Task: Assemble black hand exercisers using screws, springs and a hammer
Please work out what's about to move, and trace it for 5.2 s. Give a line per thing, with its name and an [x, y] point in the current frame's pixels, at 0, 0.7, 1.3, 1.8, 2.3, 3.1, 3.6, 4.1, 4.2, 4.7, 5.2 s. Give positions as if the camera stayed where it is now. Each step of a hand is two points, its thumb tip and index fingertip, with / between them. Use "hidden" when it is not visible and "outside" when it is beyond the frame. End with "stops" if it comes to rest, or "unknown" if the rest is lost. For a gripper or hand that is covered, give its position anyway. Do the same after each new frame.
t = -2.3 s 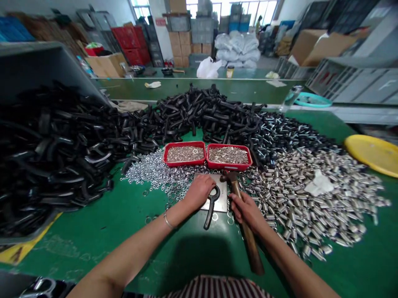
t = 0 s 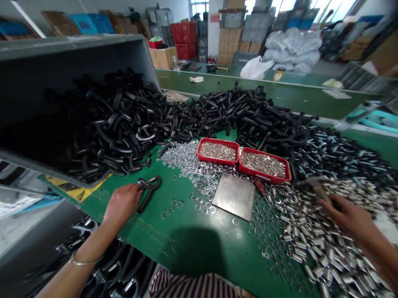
wooden-handled hammer: [299, 222] [339, 232] stops
silver coil spring: hidden hidden [247, 203] [238, 205] [237, 206] [236, 207] [231, 207] [232, 209] [232, 209] [233, 212] [233, 213]
black-knobbed adjusting screw: hidden hidden [244, 213] [235, 218] [234, 219] [235, 220] [233, 220] [235, 222] stops
left hand: [143, 191]/[143, 187] [186, 181]/[187, 178] [211, 186]/[213, 185] [189, 177]/[188, 168] [198, 186]/[202, 180] [203, 186]/[203, 188] [223, 198]/[223, 194] [231, 209]/[231, 206] [231, 209]/[231, 206] [230, 214]/[229, 210] [230, 216]/[229, 213]

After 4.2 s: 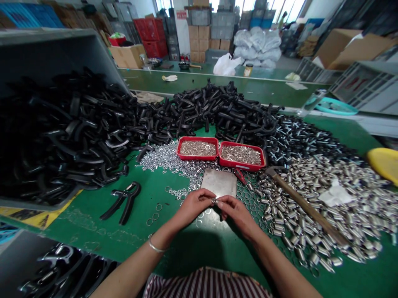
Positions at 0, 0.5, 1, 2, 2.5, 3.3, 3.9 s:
silver coil spring: [216, 201] [217, 204] [218, 205] [232, 191] [221, 199] stops
black-knobbed adjusting screw: [220, 213] [220, 213] [218, 214] [228, 200] [218, 210] [218, 211] [220, 208]
left hand: [215, 201]/[215, 198] [214, 206]/[214, 203] [215, 208]/[214, 205] [201, 195]/[204, 192] [216, 200]/[216, 197] [215, 203]/[217, 201] [214, 206]/[219, 204]
right hand: [219, 203]/[217, 203] [221, 200]/[219, 205] [222, 203]/[219, 203] [232, 191]/[231, 188] [225, 199]/[221, 199] [225, 197]/[222, 199] [227, 200]/[224, 196]

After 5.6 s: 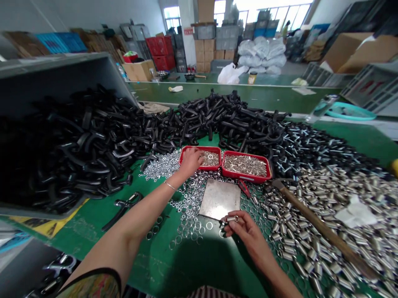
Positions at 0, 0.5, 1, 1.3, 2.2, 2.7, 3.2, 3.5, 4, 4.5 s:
silver coil spring: [232, 219] [226, 210] [226, 212] [234, 216] [235, 210] [232, 210] [229, 210] [232, 209] [227, 206] [227, 216]
black-knobbed adjusting screw: [223, 226] [219, 217] [220, 219] [226, 220] [226, 215] [224, 215] [222, 215] [222, 213] [221, 210] hidden
curved black plastic handle: [147, 162] [148, 162] [149, 162] [150, 153] [216, 208] [212, 209] [211, 212] [216, 212] [209, 206] [211, 230]
left hand: [200, 156]/[201, 153] [156, 155]/[151, 155] [154, 161]/[149, 158] [161, 158]/[154, 150] [224, 212]/[219, 198] [221, 212]/[216, 199] [219, 214]/[214, 202] [223, 213]/[219, 201] [217, 206]/[212, 196] [225, 218]/[225, 214]
right hand: [232, 221]/[230, 216] [226, 211]/[225, 209] [225, 213]/[225, 210] [234, 216]/[232, 214] [236, 211]/[235, 208] [233, 210]/[232, 207] [227, 211]/[228, 208] [231, 210]/[231, 207] [227, 207]/[226, 203] [227, 209]/[227, 211]

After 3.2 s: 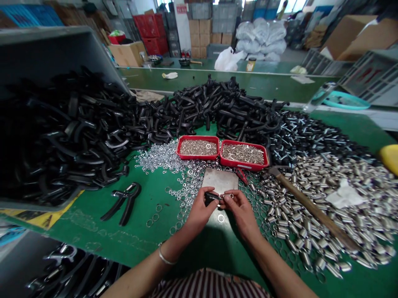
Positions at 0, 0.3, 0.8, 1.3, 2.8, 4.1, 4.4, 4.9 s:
silver coil spring: [228, 196] [231, 195] [227, 192] [226, 201] [209, 182] [207, 192] [203, 191] [204, 187]
curved black plastic handle: [211, 198] [216, 198] [209, 192] [211, 214] [209, 206] [213, 212] [209, 212] [209, 208]
left hand: [218, 200]/[213, 189] [223, 199]/[218, 188] [216, 193]/[211, 184] [225, 203]/[225, 199] [217, 184]/[215, 190] [214, 194]/[216, 197] [211, 193]/[213, 195] [212, 189]/[213, 192]
right hand: [227, 197]/[227, 194] [230, 195]/[230, 193] [226, 193]/[226, 190] [227, 195]/[226, 196] [249, 196]/[250, 199] [217, 208]/[217, 206] [214, 209]/[212, 202] [218, 206]/[213, 197]

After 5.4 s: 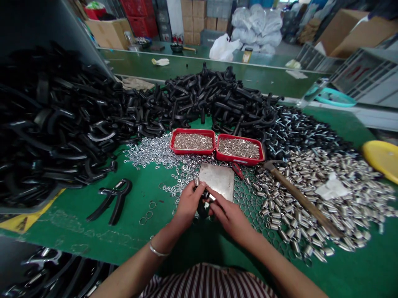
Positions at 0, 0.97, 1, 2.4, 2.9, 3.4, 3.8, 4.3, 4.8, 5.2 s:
silver coil spring: [197, 181] [200, 185] [200, 185] [194, 191] [203, 193] [204, 192] [209, 182] [214, 179] [208, 171] [209, 172]
curved black plastic handle: [202, 204] [204, 207] [204, 207] [200, 211] [210, 209] [211, 213] [213, 206] [216, 204] [213, 194] [213, 194]
slim black plastic handle piece: hidden hidden hidden hidden hidden hidden hidden [274, 151] [255, 163] [225, 189]
left hand: [207, 182]/[206, 187] [208, 187]/[209, 190] [208, 187]/[209, 190] [202, 190]/[205, 194] [210, 194]/[211, 197] [209, 192]/[210, 194] [218, 187]/[217, 190] [223, 181]/[221, 188] [216, 173]/[216, 179] [217, 175]/[217, 180]
right hand: [213, 205]/[207, 187] [210, 203]/[208, 196] [210, 203]/[208, 196] [219, 203]/[215, 202] [216, 203]/[215, 202] [215, 208]/[214, 203] [218, 205]/[215, 196] [275, 155]/[274, 152] [268, 168]/[267, 160] [227, 194]/[226, 190]

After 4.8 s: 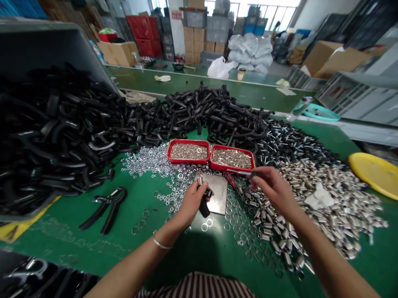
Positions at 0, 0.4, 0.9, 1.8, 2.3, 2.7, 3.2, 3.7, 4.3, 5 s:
silver coil spring: [200, 180] [200, 181] [208, 184] [206, 192] [206, 194] [206, 194] [205, 194] [206, 195] [204, 196] [200, 199]
curved black plastic handle: [204, 203] [204, 202] [211, 203] [210, 206] [209, 212] [208, 214] [207, 213] [208, 213] [207, 214] [203, 217]
slim black plastic handle piece: [244, 173] [215, 197] [218, 202] [215, 204] [214, 211] [211, 217] [212, 215] [212, 212] [211, 213] [207, 215]
left hand: [207, 181]/[208, 188] [208, 184]/[208, 189] [214, 188]/[211, 193] [211, 195]/[207, 201] [211, 198]/[206, 205] [210, 199]/[205, 206] [210, 199]/[206, 205] [211, 199]/[206, 206] [209, 201]/[204, 207] [204, 202]/[200, 209]
right hand: [255, 177]/[254, 170] [217, 203]/[216, 198] [219, 203]/[217, 197] [210, 209]/[212, 214] [216, 202]/[210, 219] [208, 212]/[210, 218] [208, 211]/[209, 219] [209, 212]/[212, 219] [204, 218]/[209, 219] [202, 218]/[206, 222]

